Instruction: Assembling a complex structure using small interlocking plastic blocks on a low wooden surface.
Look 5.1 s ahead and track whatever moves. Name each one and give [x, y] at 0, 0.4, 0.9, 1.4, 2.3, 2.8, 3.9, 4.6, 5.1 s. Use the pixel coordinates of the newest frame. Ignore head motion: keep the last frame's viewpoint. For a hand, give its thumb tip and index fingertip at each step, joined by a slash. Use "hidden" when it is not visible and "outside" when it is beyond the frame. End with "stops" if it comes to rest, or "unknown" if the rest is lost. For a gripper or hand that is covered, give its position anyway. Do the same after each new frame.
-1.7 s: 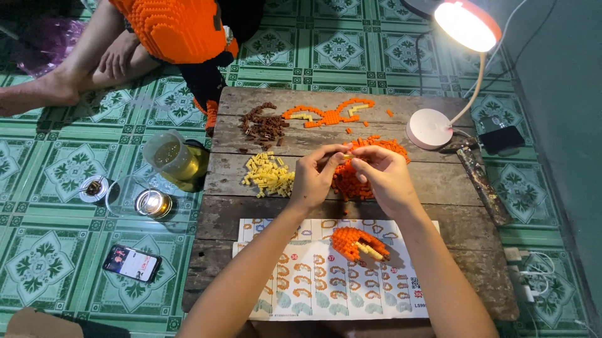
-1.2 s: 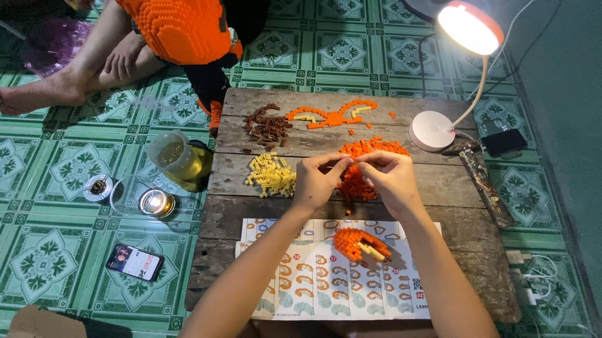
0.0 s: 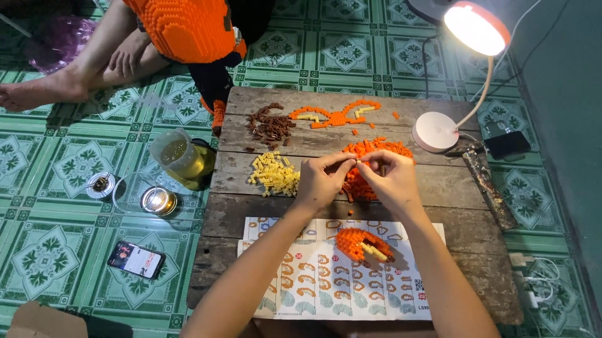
orange and yellow block assembly: [362, 245] [362, 245] [362, 245] [362, 245] [362, 245] [362, 245] [362, 245] [359, 248] [359, 260]
small brown block piece: [357, 159] [334, 161] [274, 114] [280, 124] [309, 142] [304, 151] hidden hidden hidden
left hand: [351, 159]/[355, 154] [344, 151]/[349, 148] [278, 107]/[286, 101] [276, 123]/[280, 123] [306, 146]/[309, 142] [304, 148]/[309, 146] [249, 128]/[250, 129] [236, 132]/[239, 126] [282, 147]/[284, 144]
right hand: [360, 166]/[361, 161] [365, 161]/[368, 158] [309, 190]/[312, 176] [291, 189]/[291, 176] [315, 148]/[311, 139] [309, 156]/[310, 149] [290, 131]/[289, 132] [367, 271]/[361, 239] [367, 275]/[363, 250]

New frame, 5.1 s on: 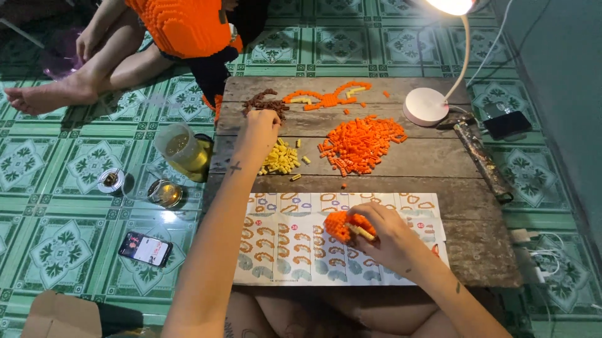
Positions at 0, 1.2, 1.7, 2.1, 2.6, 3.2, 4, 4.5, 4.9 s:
orange and yellow block assembly: [349, 227] [352, 233] [352, 233] [356, 226] [336, 129] [334, 133] [323, 139] [317, 135] [316, 133]
left hand: [274, 127]/[276, 125] [291, 151]/[282, 142] [290, 154]/[277, 135] [286, 142]/[278, 132] [339, 116]/[342, 96] [342, 131]/[335, 118] [312, 122]/[321, 112] [308, 121]/[316, 113] [307, 119]/[311, 111]
right hand: [357, 241]/[351, 215] [355, 187]/[354, 180] [355, 257]/[351, 210] [366, 236]/[350, 208] [345, 135]/[349, 111] [355, 145]/[344, 119] [356, 139]/[353, 132] [358, 133]/[352, 127] [365, 131]/[358, 124]

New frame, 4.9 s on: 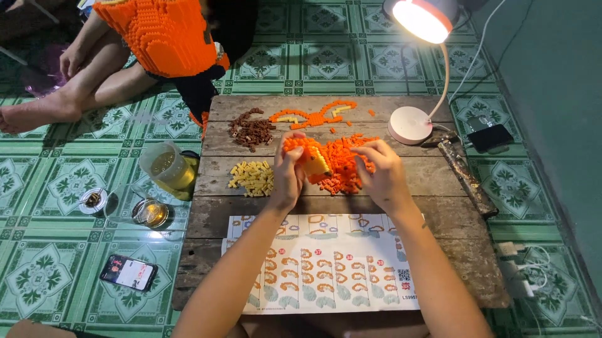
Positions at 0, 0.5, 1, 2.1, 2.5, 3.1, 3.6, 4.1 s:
orange and yellow block assembly: [309, 158] [309, 159] [304, 154] [305, 147] [315, 144] [321, 138] [326, 146] [324, 148]
left hand: [300, 145]/[303, 136] [303, 145]/[307, 138] [295, 137]/[303, 136] [303, 146]/[298, 136] [300, 135]/[309, 113] [329, 144]/[315, 130] [331, 151]/[329, 130] [333, 153]/[329, 132]
right hand: [358, 157]/[351, 151] [348, 171]/[345, 167] [346, 142]/[343, 137] [320, 166]/[313, 127] [332, 156]/[327, 131] [340, 148]/[350, 113] [336, 158]/[350, 111] [340, 159]/[347, 116]

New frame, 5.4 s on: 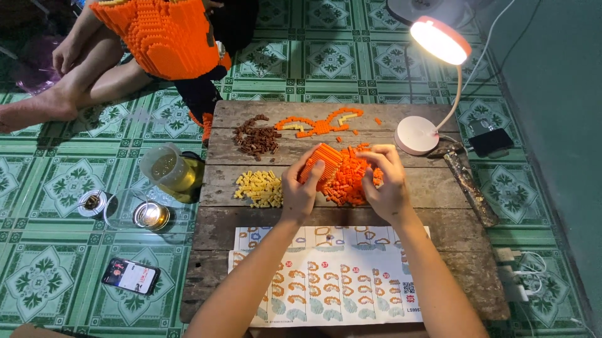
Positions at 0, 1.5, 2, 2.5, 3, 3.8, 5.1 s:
orange and yellow block assembly: [322, 164] [254, 141] [322, 157] [328, 149] [319, 168] [317, 181] [307, 179]
left hand: [322, 159]/[322, 145] [234, 136]/[242, 123] [324, 161]/[322, 139] [328, 153]/[327, 131] [319, 163]/[326, 149] [327, 180]/[329, 171] [308, 170]/[315, 168]
right hand: [368, 169]/[355, 153] [280, 140]/[273, 134] [325, 169]/[333, 127] [328, 246]/[337, 239] [349, 215]/[351, 195] [322, 195]/[325, 158] [345, 192]/[341, 176]

